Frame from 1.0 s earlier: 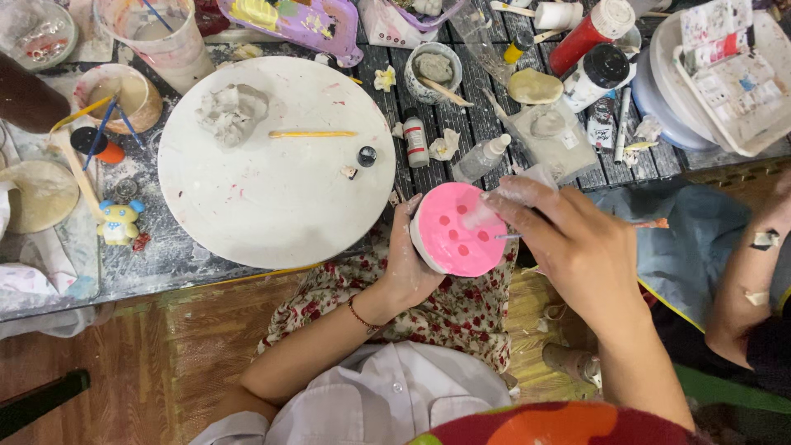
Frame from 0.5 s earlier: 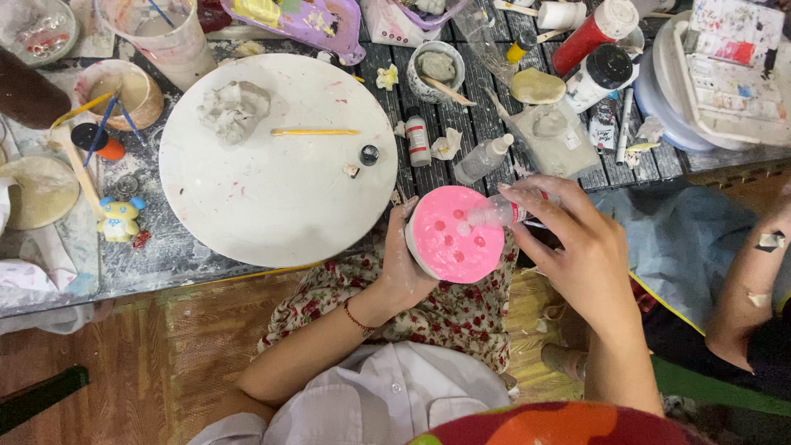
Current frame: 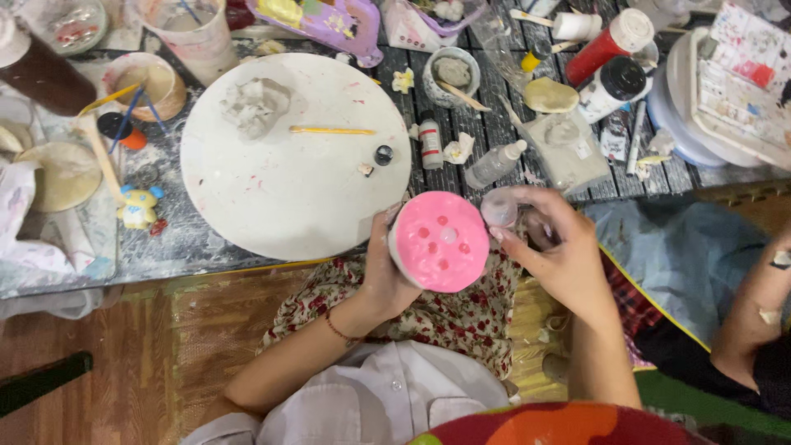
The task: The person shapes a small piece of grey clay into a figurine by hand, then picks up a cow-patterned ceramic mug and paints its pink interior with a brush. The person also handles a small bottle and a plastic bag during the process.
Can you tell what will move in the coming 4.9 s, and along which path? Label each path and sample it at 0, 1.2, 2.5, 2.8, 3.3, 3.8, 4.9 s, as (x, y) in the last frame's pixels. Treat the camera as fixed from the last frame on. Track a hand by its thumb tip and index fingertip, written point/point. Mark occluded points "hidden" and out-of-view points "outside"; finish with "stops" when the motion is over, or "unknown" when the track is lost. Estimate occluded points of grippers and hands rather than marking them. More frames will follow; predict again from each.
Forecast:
cow-patterned ceramic mug with pink face: (439, 241) (454, 285) (471, 305) (468, 298) (467, 295) (470, 299) (470, 301)
small clear bottle with red and white label: (499, 210) (332, 167) stops
blue-handled paintbrush with orange bristles: hidden (617, 303) (510, 361) (508, 369) (514, 341) (514, 341) (509, 347)
left hand: (388, 209)/(440, 208) (418, 245)/(455, 251) (448, 261)/(480, 279) (440, 258)/(472, 271) (439, 258)/(468, 268) (444, 260)/(474, 272) (452, 262)/(487, 271)
right hand: (496, 233)/(507, 188) (683, 333)/(631, 305) (516, 376)/(514, 374) (513, 390)/(511, 377) (522, 367)/(517, 362) (530, 358)/(523, 349) (529, 372)/(522, 363)

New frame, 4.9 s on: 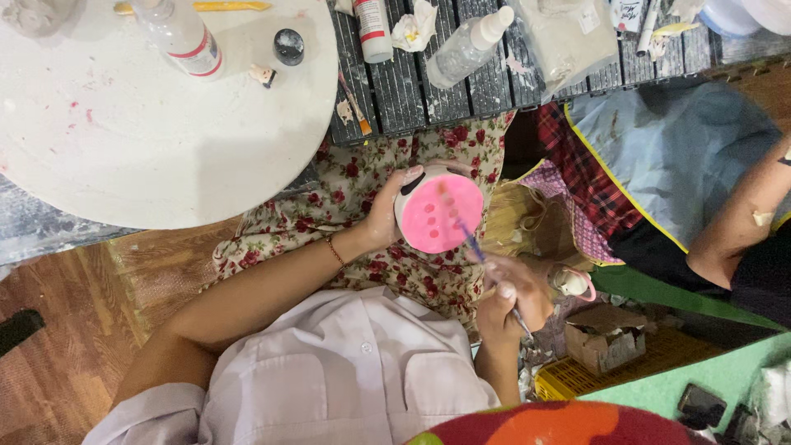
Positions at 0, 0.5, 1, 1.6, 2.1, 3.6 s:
cow-patterned ceramic mug with pink face: (440, 210) (441, 228) (446, 234) (449, 234) (449, 232) (447, 219)
blue-handled paintbrush with orange bristles: (483, 260) (521, 195) (505, 182) (507, 180) (508, 180) (553, 239)
left hand: (416, 167)/(459, 173) (432, 185)/(473, 199) (437, 193)/(473, 202) (441, 193)/(477, 205) (444, 192)/(478, 204) (431, 172)/(474, 188)
right hand: (505, 286)/(497, 274) (472, 227)/(514, 222) (456, 224)/(501, 212) (459, 225)/(503, 212) (466, 223)/(506, 212) (550, 276)/(549, 246)

